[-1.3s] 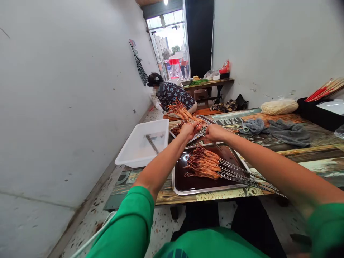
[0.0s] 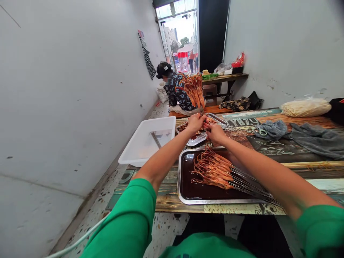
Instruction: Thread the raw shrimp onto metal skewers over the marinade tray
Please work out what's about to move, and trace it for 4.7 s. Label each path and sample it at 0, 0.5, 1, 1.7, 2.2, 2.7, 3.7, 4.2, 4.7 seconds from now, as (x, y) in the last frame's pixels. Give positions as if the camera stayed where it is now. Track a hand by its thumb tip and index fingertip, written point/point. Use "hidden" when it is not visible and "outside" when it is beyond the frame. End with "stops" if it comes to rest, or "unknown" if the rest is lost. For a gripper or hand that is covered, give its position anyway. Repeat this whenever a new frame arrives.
small bunch of marinated seafood skewers: (196, 93) (190, 95) (201, 127) (206, 127) (217, 127) (225, 142) (223, 147) (221, 149) (220, 149)
left hand: (208, 116)/(208, 118) (206, 118)/(207, 120) (217, 135)/(220, 133) (231, 142)/(235, 143) (245, 136)/(248, 139) (261, 156)/(265, 161) (269, 154)/(268, 159) (269, 156)/(267, 160) (267, 155)/(270, 158)
right hand: (208, 132)/(207, 132) (208, 135)/(210, 137) (227, 142)/(229, 147) (233, 145)/(238, 147) (273, 132)/(266, 141) (316, 173)/(309, 175) (271, 157)/(277, 163) (272, 159)/(276, 163) (292, 162)/(284, 160)

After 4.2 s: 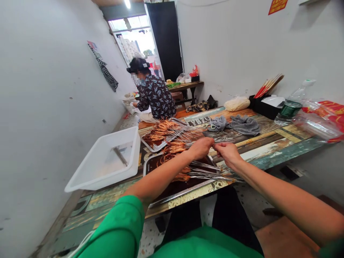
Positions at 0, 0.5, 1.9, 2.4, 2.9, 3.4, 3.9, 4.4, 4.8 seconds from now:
left hand: (212, 144)/(213, 147) (210, 143)/(213, 145) (214, 141)/(212, 147) (213, 146)/(212, 151) (210, 149)/(213, 152) (210, 142)/(214, 142) (211, 141)/(214, 141) (212, 146)/(218, 146) (212, 152)/(219, 151)
right hand: (212, 145)/(216, 147) (218, 144)/(215, 143) (218, 145)/(212, 146) (224, 146)/(226, 139) (226, 152)/(234, 144) (215, 152)/(216, 160) (257, 137)/(231, 135) (256, 124)/(226, 135) (267, 141)/(235, 148)

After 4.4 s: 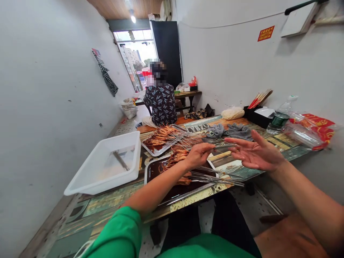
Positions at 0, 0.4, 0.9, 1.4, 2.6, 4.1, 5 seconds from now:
small bunch of marinated seafood skewers: (179, 154) (179, 157) (177, 157) (179, 156) (179, 159) (177, 159) (174, 161)
left hand: (213, 150)/(217, 150) (212, 156)/(219, 156) (211, 150)/(217, 148) (216, 161)/(221, 160) (220, 156)/(221, 154) (218, 158)/(220, 156) (216, 155)/(219, 152)
right hand: (250, 131)/(225, 141) (259, 146)/(233, 151) (223, 169)/(223, 162) (226, 162)/(229, 165) (240, 155)/(242, 159) (229, 163)/(229, 161) (210, 177)/(201, 162)

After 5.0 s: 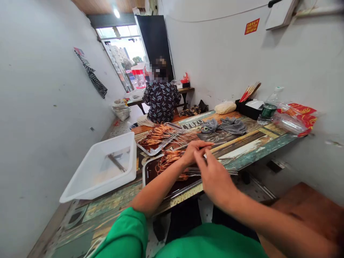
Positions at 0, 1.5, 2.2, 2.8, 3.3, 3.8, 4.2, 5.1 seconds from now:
large bunch of marinated seafood skewers: (184, 175) (181, 168) (181, 166) (178, 168) (171, 160) (172, 168) (167, 171) (165, 173)
metal tray of dark marinade: (175, 176) (175, 176) (174, 175) (169, 180) (165, 182) (172, 176) (177, 172) (180, 171)
left hand: (211, 148)/(214, 145) (176, 179)/(180, 173) (152, 181)/(153, 171) (146, 183)/(142, 171) (142, 186)/(137, 172) (146, 185)/(139, 171) (152, 183)/(146, 170) (159, 200)/(151, 169)
right hand: (206, 169)/(197, 156) (213, 163)/(208, 157) (219, 175)/(211, 169) (222, 181)/(211, 176) (206, 192)/(211, 194) (201, 203)/(198, 203) (184, 212)/(179, 210) (125, 227)/(127, 227)

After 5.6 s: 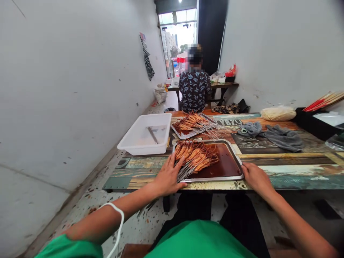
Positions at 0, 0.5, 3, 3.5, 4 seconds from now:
large bunch of marinated seafood skewers: (193, 158) (185, 155) (182, 155) stops
metal tray of dark marinade: (208, 161) (197, 159) (200, 160) stops
metal tray of seafood skewers: (193, 126) (193, 126) hidden (232, 131) (231, 131)
left hand: (185, 184)/(185, 157) (170, 177)/(177, 152) (235, 178)/(231, 171) (233, 178)/(230, 176) (235, 161)/(234, 159)
right hand: (243, 166)/(240, 167) (229, 168)/(228, 169) unknown

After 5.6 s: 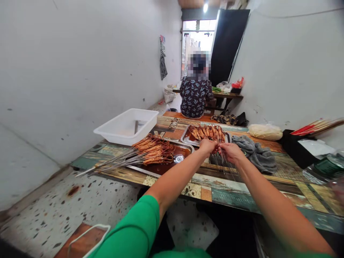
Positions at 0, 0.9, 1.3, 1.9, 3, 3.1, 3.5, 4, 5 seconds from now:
left hand: (218, 144)/(221, 146) (214, 142)/(216, 142) (213, 142)/(215, 142) (217, 145)/(218, 145) stops

